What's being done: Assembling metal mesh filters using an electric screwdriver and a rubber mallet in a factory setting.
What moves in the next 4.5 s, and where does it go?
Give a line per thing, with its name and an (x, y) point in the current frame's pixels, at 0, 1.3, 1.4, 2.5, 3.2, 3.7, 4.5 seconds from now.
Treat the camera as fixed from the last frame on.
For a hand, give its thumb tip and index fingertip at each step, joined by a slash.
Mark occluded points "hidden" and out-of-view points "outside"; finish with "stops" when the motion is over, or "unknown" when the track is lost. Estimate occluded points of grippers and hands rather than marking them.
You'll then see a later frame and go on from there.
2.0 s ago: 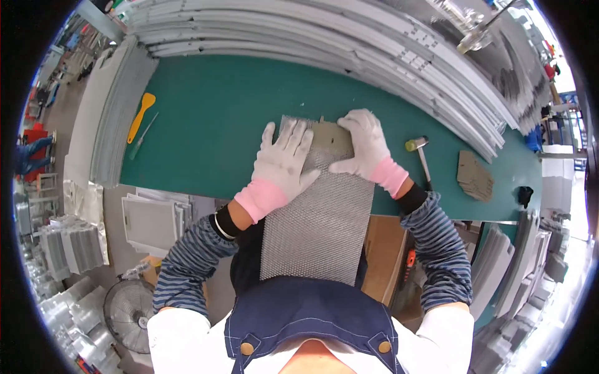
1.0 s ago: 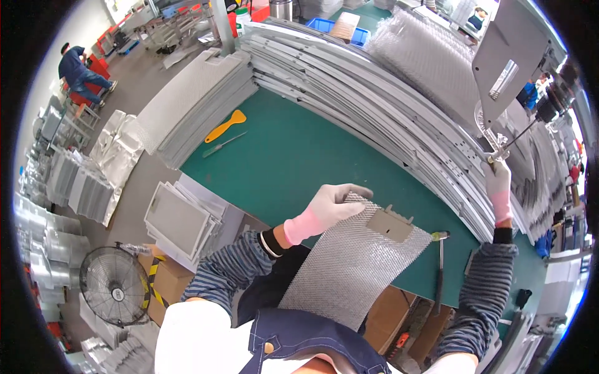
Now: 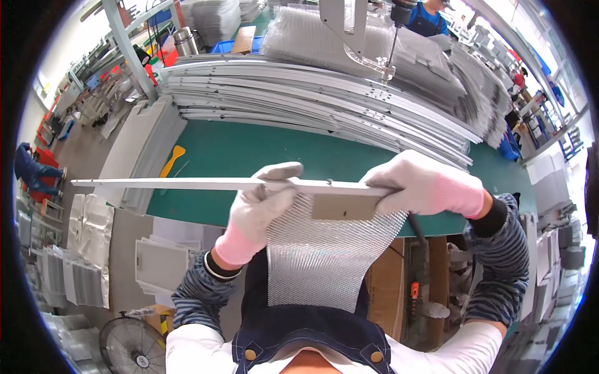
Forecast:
notched metal mesh filter panel: (323, 243) (344, 253) (344, 252) (233, 92) (287, 222) (271, 270) (268, 277)
tan latch plate: (343, 207) (385, 204) (384, 204) outside (225, 196) hidden hidden
aluminium frame strip: (323, 187) (363, 170) (363, 170) outside (216, 189) (185, 228) (187, 294)
left hand: (290, 195)/(291, 164) (334, 173)/(322, 174) (333, 173)/(323, 175) (153, 130)/(172, 119) (285, 269)/(295, 265) (272, 239)/(264, 221) (294, 248)/(274, 240)
right hand: (381, 203)/(367, 192) (390, 186)/(383, 166) (389, 185)/(383, 166) outside/(294, 6) (365, 227)/(357, 222) (334, 245)/(324, 238) (341, 251)/(326, 232)

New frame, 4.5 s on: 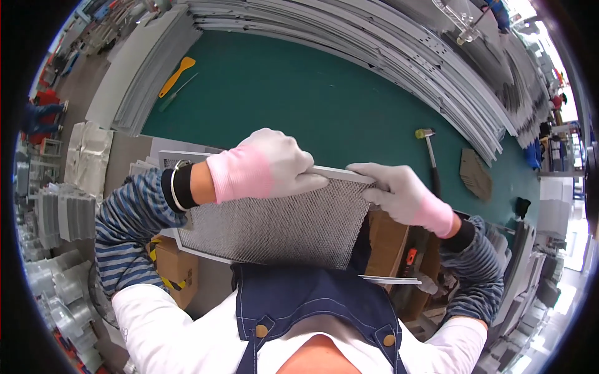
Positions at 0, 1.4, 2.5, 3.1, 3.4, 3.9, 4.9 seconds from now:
notched metal mesh filter panel: (276, 217) (319, 187) (360, 194) (332, 188) (331, 182) (351, 52) (313, 39)
tan latch plate: hidden hidden hidden hidden hidden (263, 52) (268, 5)
aluminium frame strip: (176, 232) (238, 197) (285, 185) (257, 192) (261, 197) (240, 37) (295, 2)
rubber mallet: (433, 166) (433, 166) (433, 166) (433, 166) (433, 166) (433, 166) (426, 146)
left hand: (314, 187)/(290, 173) (273, 112)/(328, 42) (431, 172)/(414, 155) (386, 139)/(377, 128) (388, 98)/(414, 60) (266, 68)/(259, 57) (401, 99)/(395, 75)
right hand: (367, 202)/(353, 174) (436, 112)/(408, 80) (443, 182)/(478, 166) (412, 144)/(424, 131) (425, 139)/(430, 125) (488, 101)/(481, 94) (424, 148)/(429, 140)

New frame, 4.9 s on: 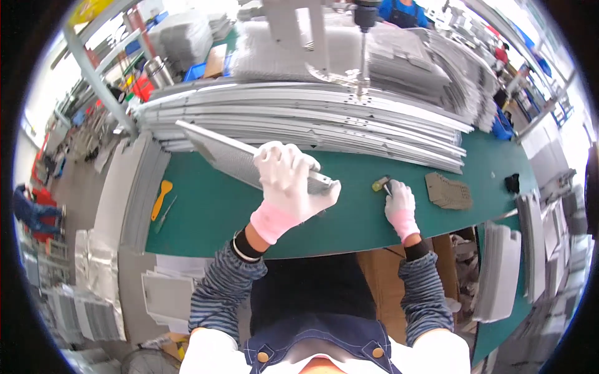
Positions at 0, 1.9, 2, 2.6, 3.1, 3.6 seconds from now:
aluminium frame strip: (220, 139) (196, 140) (195, 141) (193, 147) (196, 141) (196, 142)
rubber mallet: (390, 194) (392, 212) stops
hanging electric screwdriver with screw feeder: (365, 11) (405, 3) (391, 25) (377, 46) (410, 29) (391, 24)
left hand: (332, 182)/(315, 169) (339, 180)/(328, 170) (338, 180)/(328, 167) (345, 181)/(342, 161) (346, 193)/(336, 175) (338, 189)/(334, 178)
right hand: (390, 196)/(391, 186) outside outside (369, 17)/outside (327, 12)/outside (292, 14)/(286, 1)

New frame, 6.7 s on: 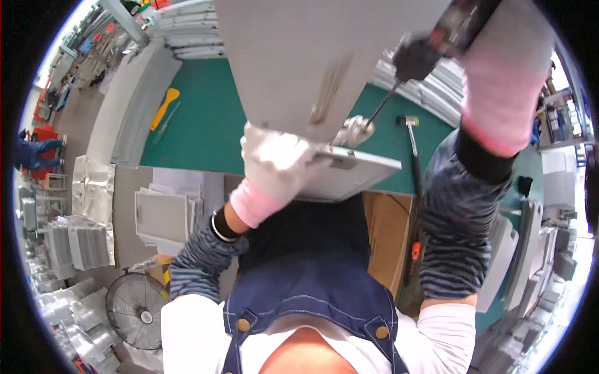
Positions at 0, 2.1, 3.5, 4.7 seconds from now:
notched metal mesh filter panel: (329, 180) (262, 168) (160, 217) (142, 211)
aluminium frame strip: (351, 157) (261, 175) (139, 193) (130, 210)
notched metal mesh sheet: hidden hidden (126, 99) (117, 111)
left hand: (323, 160)/(316, 149) (163, 125)/(162, 105) (110, 222)/(114, 221) (160, 52)/(146, 45)

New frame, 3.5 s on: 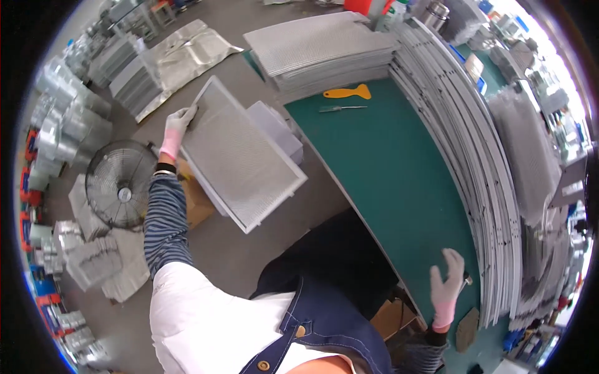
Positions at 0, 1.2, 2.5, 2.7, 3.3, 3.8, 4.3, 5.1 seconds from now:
notched metal mesh filter panel: (239, 154) (253, 156) stops
aluminium frame strip: (260, 126) (228, 127) stops
notched metal mesh sheet: (318, 42) (301, 40) outside (446, 170) (489, 213) (410, 216) (424, 247) (406, 231)
notched metal mesh sheet: hidden (524, 140) (506, 116) (530, 154) hidden hidden (426, 252) (412, 237)
left hand: (194, 107)/(196, 109) (384, 50)/(376, 29) unknown
right hand: (435, 272)/(445, 253) (529, 184)/(540, 162) (550, 159)/(554, 153) (574, 187)/(576, 181) unknown

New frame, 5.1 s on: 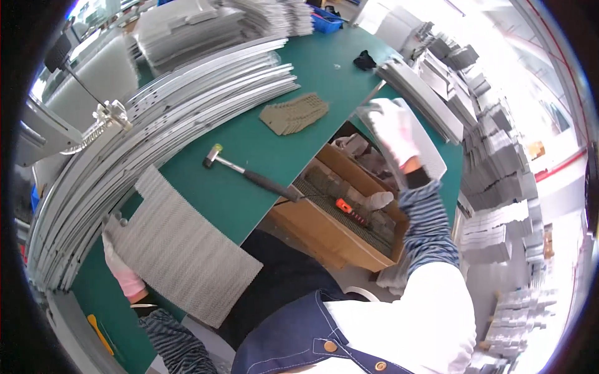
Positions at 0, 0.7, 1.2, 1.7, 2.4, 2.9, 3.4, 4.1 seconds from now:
notched metal mesh sheet: (183, 248) (178, 249) (177, 258) (180, 254) (171, 258) (210, 297) (222, 304) (215, 280)
notched metal mesh sheet: (183, 248) (178, 249) (177, 258) (180, 254) (171, 258) (210, 297) (222, 304) (215, 280)
notched metal mesh sheet: (416, 145) (400, 140) (394, 145) (171, 273) (156, 272) (200, 309) (217, 309) (204, 285)
left hand: (107, 232)/(111, 216) (104, 235)/(110, 220) (107, 242)/(112, 229) (100, 241)/(108, 218) (91, 246)/(99, 229) (125, 304)/(122, 273) (153, 316)/(139, 302) (194, 247)/(183, 235)
right hand: (374, 114)/(374, 104) (422, 152)/(424, 145) (421, 145)/(421, 134) (265, 201)/(247, 175) (200, 222)/(194, 192) (301, 303)/(289, 296) (205, 264)/(197, 252) (277, 105)/(274, 92)

